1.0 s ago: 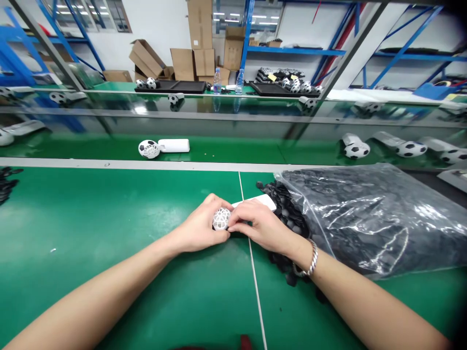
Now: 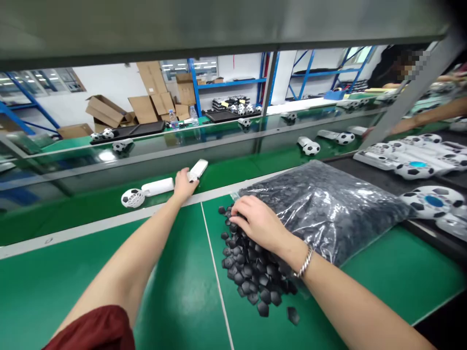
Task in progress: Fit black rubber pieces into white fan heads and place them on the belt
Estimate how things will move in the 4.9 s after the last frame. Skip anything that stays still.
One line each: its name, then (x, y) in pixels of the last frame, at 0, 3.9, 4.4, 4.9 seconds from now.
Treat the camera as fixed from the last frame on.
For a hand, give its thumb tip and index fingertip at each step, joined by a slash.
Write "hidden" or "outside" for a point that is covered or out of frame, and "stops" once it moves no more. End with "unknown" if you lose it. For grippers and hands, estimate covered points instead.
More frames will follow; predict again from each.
white soccer-ball handheld fan: (193, 175) (280, 178) stops
white soccer-ball handheld fan: hidden outside outside (28, 204)
right hand: (232, 219)/(234, 218) (218, 254)/(213, 258) unknown

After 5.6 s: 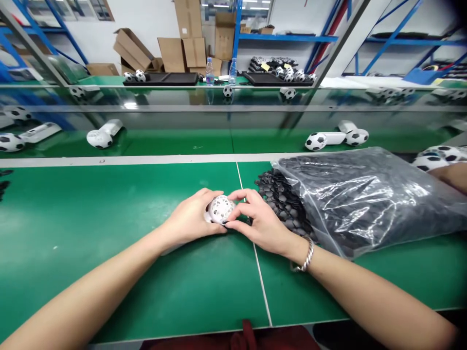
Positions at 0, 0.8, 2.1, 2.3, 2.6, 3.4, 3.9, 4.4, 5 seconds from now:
white soccer-ball handheld fan: (220, 210) (225, 211) (222, 204) (224, 210) (219, 205) (219, 203) (219, 204) (219, 201) (219, 199)
black rubber pentagon piece: (225, 224) (224, 221) (223, 216) (224, 223) (210, 217) (210, 212) (213, 214) (211, 212) hidden
black rubber pentagon piece: hidden hidden hidden hidden hidden (240, 207) (230, 219) (226, 216) (221, 222)
left hand: (225, 229)/(225, 197) (229, 223)/(226, 198) (226, 219)/(222, 194) (215, 222)/(223, 196) (200, 207)/(223, 191) (202, 206)/(225, 193) (222, 222)/(225, 190) (227, 218)/(225, 193) (223, 225)/(230, 196)
right hand: (229, 224)/(231, 223) (224, 222)/(229, 204) (227, 213)/(223, 195) (252, 191)/(250, 190) (260, 196)/(255, 194) (245, 205)/(241, 207) (236, 218)/(232, 219) (228, 217)/(235, 215) (258, 181)/(255, 184)

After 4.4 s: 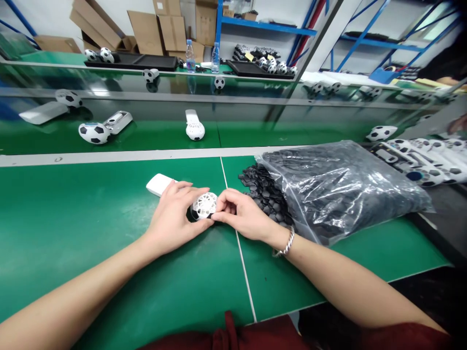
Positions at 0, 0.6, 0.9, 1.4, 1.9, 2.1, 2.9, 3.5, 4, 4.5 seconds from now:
white soccer-ball handheld fan: (200, 203) (200, 201) (200, 203) (199, 202) (201, 202) (201, 202) (193, 196) (193, 196) (189, 196) (135, 112)
black rubber pentagon piece: (210, 217) (205, 222) (194, 223) (193, 221) hidden hidden hidden hidden hidden hidden
black rubber pentagon piece: hidden hidden (225, 202) (211, 219) (209, 219) (209, 220) hidden hidden hidden hidden
black rubber pentagon piece: hidden hidden hidden hidden hidden hidden (207, 196) (192, 211) (191, 208) hidden
left hand: (211, 219)/(209, 191) (207, 226)/(214, 194) (198, 226)/(214, 198) (211, 225)/(214, 201) (206, 222)/(214, 204) (211, 227)/(213, 207) (177, 217)/(197, 192) (193, 215)/(197, 195) (192, 210)/(196, 198) (160, 114)/(155, 110)
right hand: (212, 217)/(219, 215) (243, 177)/(240, 179) (229, 200)/(224, 201) (217, 217)/(214, 219) (212, 208)/(217, 209) (244, 170)/(245, 169) (212, 201)/(203, 199) (196, 209)/(196, 211) (190, 211)/(195, 208) (308, 115)/(312, 113)

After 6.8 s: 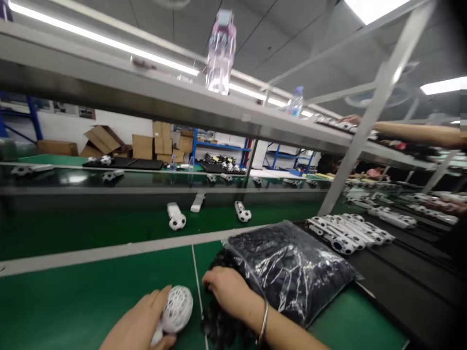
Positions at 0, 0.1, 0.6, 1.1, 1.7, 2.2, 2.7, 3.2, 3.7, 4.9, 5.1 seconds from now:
black rubber pentagon piece: hidden hidden (196, 285) (192, 300) (178, 326) (178, 325) (178, 329) (164, 328) (163, 322) (162, 330) (160, 330)
black rubber pentagon piece: hidden hidden hidden hidden hidden hidden hidden hidden (191, 305) (183, 328) (179, 333)
left hand: (163, 331)/(172, 289) (166, 334)/(174, 292) (174, 327)/(176, 282) (169, 330)/(176, 281) (178, 330)/(180, 281) (181, 327)/(182, 287) (172, 333)/(175, 285) (151, 320)/(183, 289) (152, 314)/(186, 287) (185, 335)/(184, 290) (180, 344)/(184, 294)
right hand: (212, 286)/(206, 289) (209, 286)/(203, 287) (200, 287)/(193, 290) (196, 301)/(196, 300) (185, 325)/(184, 329) (184, 324)/(189, 308) (202, 279)/(202, 276) (217, 278)/(215, 282) (195, 306)/(191, 308) (190, 298)/(192, 285) (212, 277)/(211, 280)

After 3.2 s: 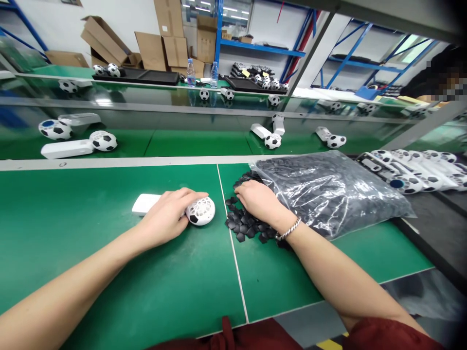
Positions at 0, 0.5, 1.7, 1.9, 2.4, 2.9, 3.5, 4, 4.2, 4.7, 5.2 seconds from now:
black rubber pentagon piece: hidden (216, 209) (209, 221) (206, 224) (194, 228) (192, 228) hidden hidden hidden hidden hidden
black rubber pentagon piece: hidden hidden hidden hidden hidden hidden hidden hidden hidden (213, 212) (200, 226)
left hand: (182, 212)/(208, 196) (182, 209)/(210, 195) (211, 226)/(209, 198) (207, 230)/(209, 200) (199, 231)/(215, 203) (199, 233)/(216, 209) (206, 225)/(213, 209) (206, 235)/(211, 215) (202, 235)/(205, 206) (199, 232)/(202, 204) (200, 231)/(206, 209)
right hand: (241, 193)/(238, 195) (220, 210)/(216, 211) (215, 204)/(216, 195) (237, 191)/(235, 194) (231, 195)/(226, 197) (216, 224)/(209, 228) (205, 222)/(215, 212) (228, 210)/(226, 210) (229, 204)/(227, 208) (218, 214)/(214, 215) (204, 223)/(201, 225)

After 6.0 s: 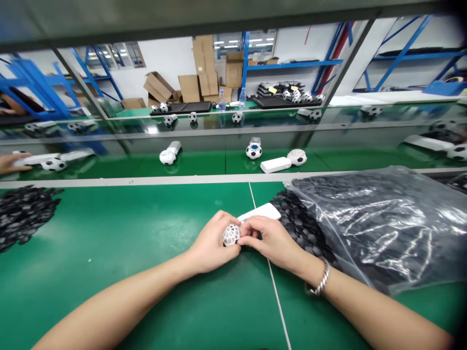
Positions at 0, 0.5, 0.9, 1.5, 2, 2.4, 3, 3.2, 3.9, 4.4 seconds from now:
white soccer-ball handheld fan: (238, 228) (228, 133) (285, 154) stops
white soccer-ball handheld fan: (170, 154) (170, 154) (194, 145) (196, 216) (232, 237) (248, 229) (245, 227) (243, 226) (245, 226) (240, 230)
black rubber pentagon piece: hidden hidden hidden hidden hidden (259, 213) (242, 239) (242, 234) (243, 235) (233, 240)
left hand: (236, 246)/(243, 229) (217, 153)/(213, 151) (198, 158)/(193, 148) (189, 233)/(195, 211) (227, 255)/(223, 226) (241, 240)/(236, 208) (245, 242)/(239, 209) (245, 239)/(239, 210) (244, 238)/(241, 211) (224, 232)/(244, 214)
right hand: (239, 241)/(244, 240) (260, 229)/(252, 219) (264, 244)/(260, 226) unknown

